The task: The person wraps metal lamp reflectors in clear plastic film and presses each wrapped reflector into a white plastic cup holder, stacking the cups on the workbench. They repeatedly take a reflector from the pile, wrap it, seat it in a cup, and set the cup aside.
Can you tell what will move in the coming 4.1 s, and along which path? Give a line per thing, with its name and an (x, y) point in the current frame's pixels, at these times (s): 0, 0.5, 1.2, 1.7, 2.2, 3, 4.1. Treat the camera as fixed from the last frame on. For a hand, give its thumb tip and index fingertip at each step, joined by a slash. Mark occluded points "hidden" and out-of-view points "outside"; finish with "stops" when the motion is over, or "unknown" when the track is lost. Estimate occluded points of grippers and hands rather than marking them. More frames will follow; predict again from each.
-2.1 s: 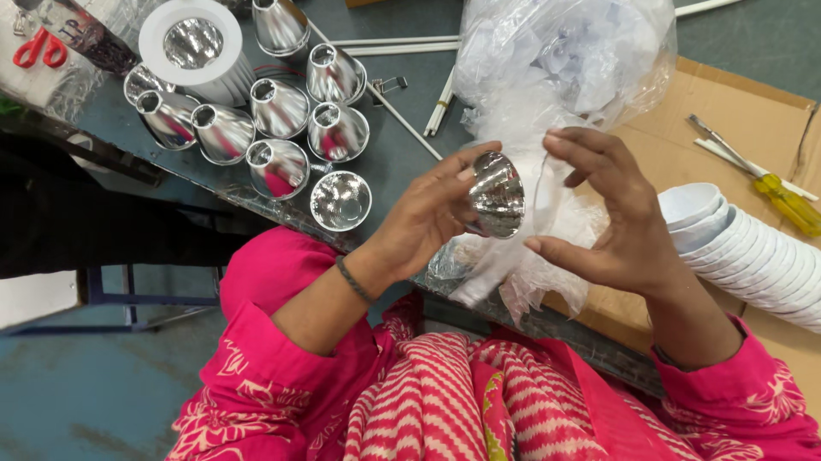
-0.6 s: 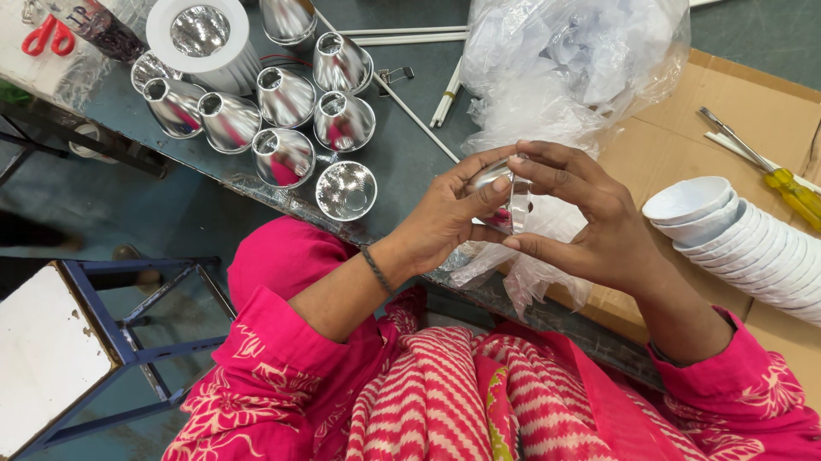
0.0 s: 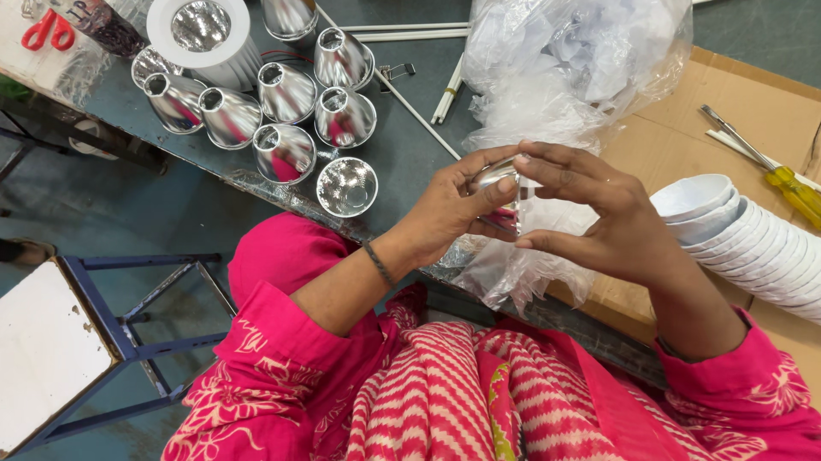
chrome reflector cup: (498, 199) (496, 192) (495, 198) (498, 200) (495, 200) (522, 207) (522, 219)
clear round lens: (518, 201) (516, 192) (513, 196) (515, 199) (512, 199) (523, 216) (521, 230)
left hand: (507, 183)/(521, 152) (500, 163)/(513, 162) (498, 163)/(514, 167) (497, 166)/(518, 168) (495, 167)/(518, 169) (521, 227)/(521, 172) (525, 241)/(517, 191)
right hand: (523, 242)/(517, 161) (520, 233)/(515, 155) (517, 237)/(512, 159) (522, 240)/(513, 161) (514, 239)/(509, 163) (534, 218)/(531, 172) (527, 232)/(527, 199)

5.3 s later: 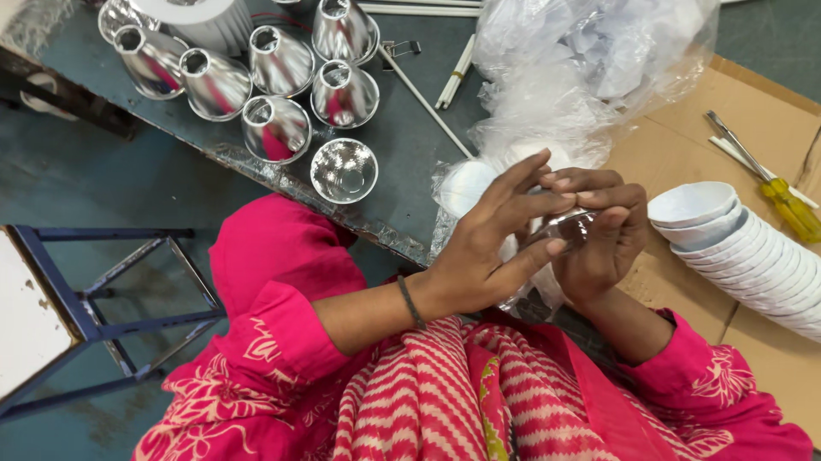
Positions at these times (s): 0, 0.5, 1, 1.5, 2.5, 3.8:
chrome reflector cup: (564, 225) (557, 218) (549, 222) (544, 221) (536, 199) outside
clear round lens: (566, 233) (559, 228) (551, 230) (546, 230) (538, 206) hidden
left hand: (553, 248)/(558, 198) (553, 239)/(557, 198) (548, 239)/(548, 196) (548, 238)/(546, 196) (539, 210)/(538, 167) outside
right hand: (619, 221)/(585, 207) (628, 205)/(580, 198) (615, 206)/(572, 200) (610, 208)/(571, 197) (590, 212)/(581, 155) (505, 221)/(503, 193)

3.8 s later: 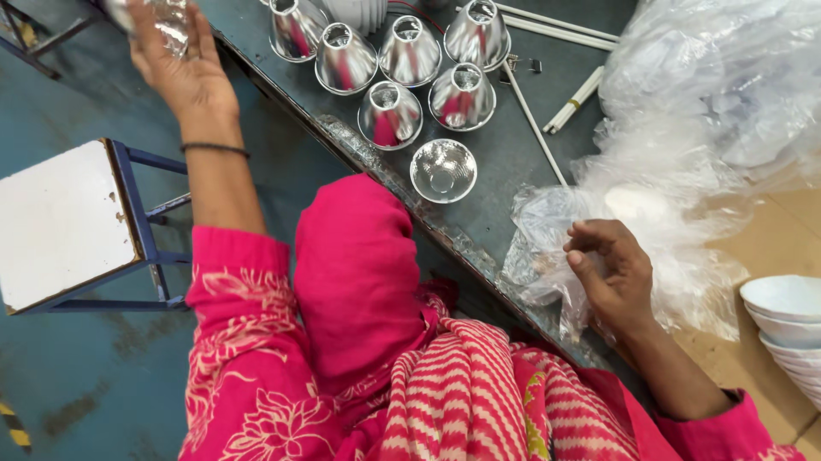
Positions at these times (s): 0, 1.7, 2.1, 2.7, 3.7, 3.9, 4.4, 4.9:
chrome reflector cup: (151, 18) outside outside stops
crumpled clear plastic film: (629, 230) (629, 230) (629, 230) (583, 250) (594, 251) (599, 241) stops
left hand: (134, 3)/outside outside unknown
right hand: (571, 255)/(577, 228) (528, 270)/(530, 253) (509, 283)/(509, 264) (593, 263)/(631, 225) (615, 250)/(623, 249) (613, 252)/(629, 245) (618, 258)/(630, 262) (645, 259)/(635, 259)

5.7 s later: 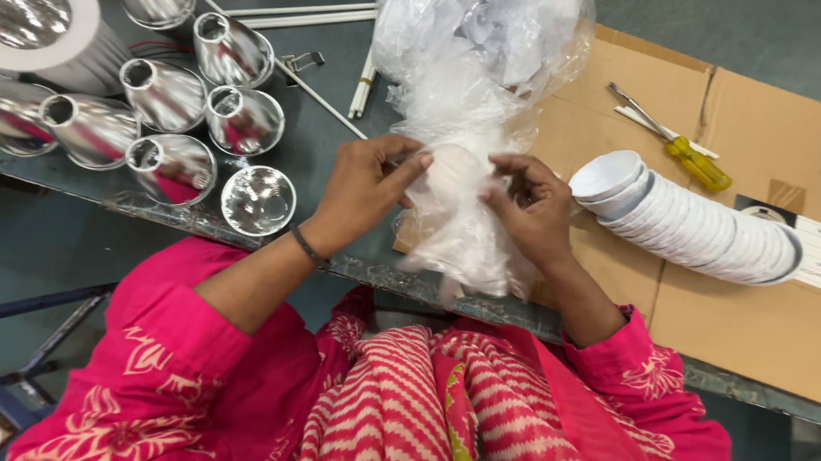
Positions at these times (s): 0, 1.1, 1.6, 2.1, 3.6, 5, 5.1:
crumpled clear plastic film: (462, 199) (453, 178) (450, 174) (444, 183) (440, 177) (451, 181) (451, 181)
left hand: (425, 157)/(422, 153) (398, 186)/(394, 118) (381, 154)/(369, 157) (389, 118)/(379, 138) (386, 179)/(384, 120) (414, 189)/(417, 169) (405, 188)/(416, 162)
right hand: (492, 186)/(499, 171) (471, 209)/(495, 134) (476, 209)/(508, 128) (497, 202)/(494, 187) (447, 209)/(467, 215) (482, 176)/(494, 171) (481, 173)/(493, 161)

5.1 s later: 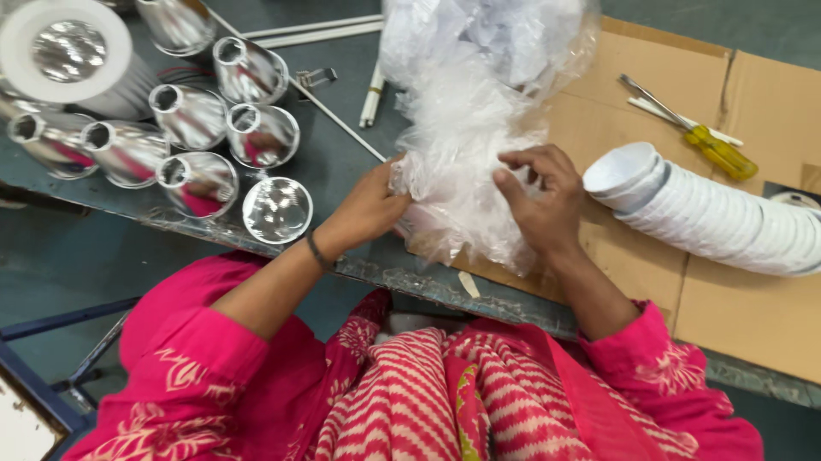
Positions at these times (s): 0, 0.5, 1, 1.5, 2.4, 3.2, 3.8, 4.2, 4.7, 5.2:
clear round lens: hidden hidden hidden hidden hidden hidden (651, 188) (590, 168) (573, 170) (577, 156)
chrome reflector cup: hidden hidden hidden hidden hidden hidden (588, 178) (502, 180) (519, 217) (520, 212)
white paper wrapper: (621, 170) (621, 170) (621, 170) (621, 170) (621, 170) (621, 170) (599, 180) (516, 183) (529, 218) (527, 215)
left hand: (419, 190)/(430, 165) (425, 173)/(422, 157) (423, 176)/(428, 171) (428, 156)/(432, 171) (411, 138)/(396, 106) (502, 187)/(498, 189) (588, 160)/(601, 155) (505, 195)/(500, 190) (519, 246)/(526, 229) (518, 217)/(510, 218)
right hand: (494, 172)/(506, 160) (486, 198)/(495, 194) (499, 182)/(502, 151) (515, 172)/(529, 139) (599, 180)/(603, 136) (493, 257)/(566, 200) (580, 198)/(720, 158) (592, 199)/(621, 130) (577, 186)/(588, 136) (574, 169)/(596, 128)

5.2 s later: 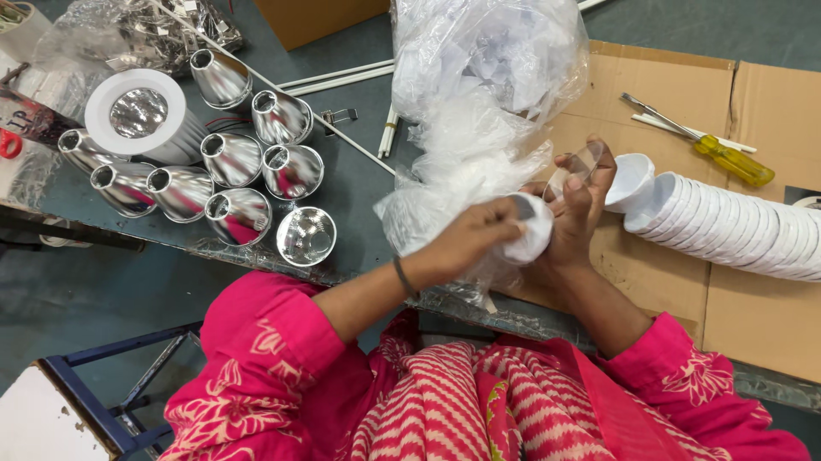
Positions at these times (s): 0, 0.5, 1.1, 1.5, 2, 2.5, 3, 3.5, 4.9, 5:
clear round lens: (575, 170) (586, 172) (633, 167) (641, 169) (654, 160) (657, 161) (621, 190) (748, 182) (648, 181) (651, 171)
chrome reflector cup: (523, 227) (541, 231) (550, 252) (563, 267) (568, 258) (537, 246) (535, 252) (527, 145) (585, 166) (585, 166)
white paper wrapper: (527, 229) (541, 231) (547, 261) (568, 295) (571, 299) (565, 295) (560, 258) (594, 215) (499, 49) (506, 36)
left hand: (522, 231)/(515, 233) (529, 230)/(493, 224) (534, 359)/(543, 344) (555, 291)/(536, 219) (503, 258)/(514, 259) (541, 254)/(546, 227) (537, 250)/(535, 236) (509, 192)/(507, 184) (510, 66)/(508, 42) (521, 57)/(519, 45)
right hand: (571, 183)/(592, 144) (599, 189)/(596, 141) (617, 196)/(646, 138) (657, 202)/(652, 136) (684, 189)/(650, 130) (690, 189)/(670, 138) (589, 225)/(659, 156) (716, 213)/(791, 151) (653, 208)/(673, 132) (652, 209)/(673, 133)

